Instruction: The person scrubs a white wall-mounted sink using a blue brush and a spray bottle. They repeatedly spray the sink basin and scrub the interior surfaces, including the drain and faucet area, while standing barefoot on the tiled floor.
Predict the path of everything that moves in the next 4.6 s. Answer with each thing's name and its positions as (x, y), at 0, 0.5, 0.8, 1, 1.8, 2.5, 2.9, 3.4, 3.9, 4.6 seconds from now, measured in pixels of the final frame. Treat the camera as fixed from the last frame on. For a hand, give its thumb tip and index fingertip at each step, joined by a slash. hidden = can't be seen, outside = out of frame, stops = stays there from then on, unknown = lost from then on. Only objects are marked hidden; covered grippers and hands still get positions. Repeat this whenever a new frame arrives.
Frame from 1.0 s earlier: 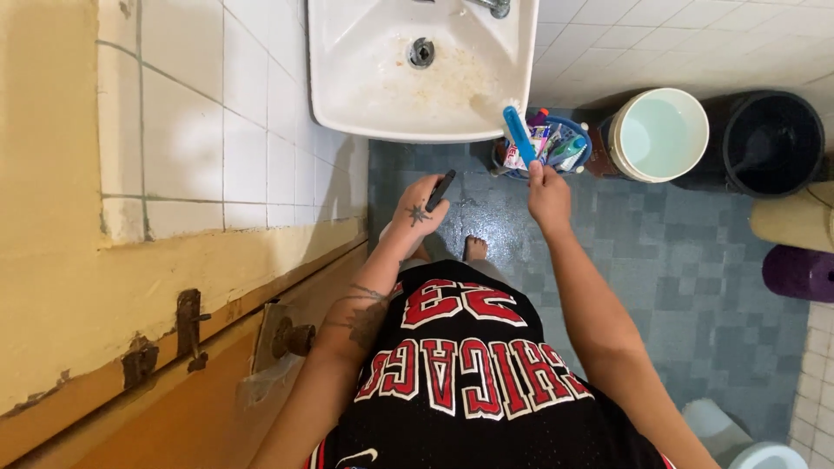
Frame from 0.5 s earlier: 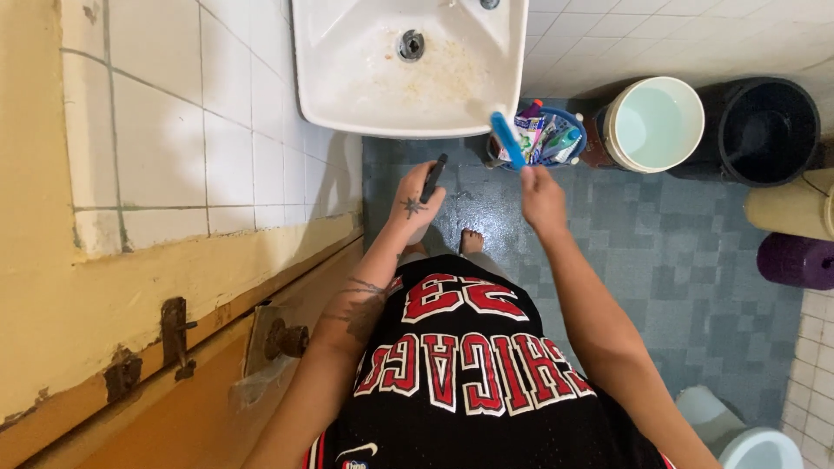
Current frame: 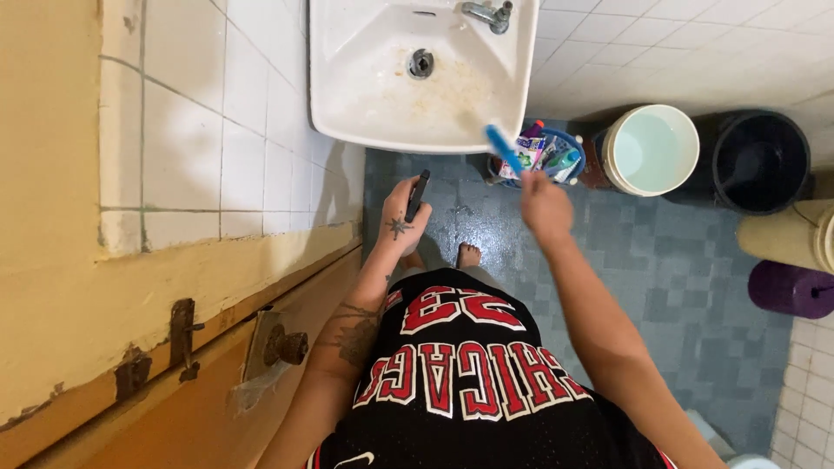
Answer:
blue scrub brush: (506, 152) (577, 120) (533, 111) (512, 109) (478, 51) (472, 35) (476, 51) (488, 86) (510, 79) (519, 37)
spray bottle with black nozzle: (416, 199) (415, 190) (426, 161) (438, 147) (404, 129) (401, 129) (409, 132) (417, 141) (422, 141) (431, 139)
left hand: (422, 201)/(422, 177) (420, 188)/(424, 166) (435, 158)/(438, 158) (451, 149)/(451, 140) (412, 133)/(418, 106) (410, 134)/(413, 103) (418, 135)/(421, 106) (426, 143)/(431, 116) (430, 143)/(435, 117) (438, 141)/(445, 116)
right hand: (520, 172)/(525, 190) (578, 159)/(594, 149) (547, 146)/(554, 126) (535, 140)/(536, 125) (507, 85)/(493, 73) (506, 74)/(492, 65) (506, 90)/(494, 79) (510, 123)/(499, 115) (520, 115)/(526, 108) (515, 69)/(523, 63)

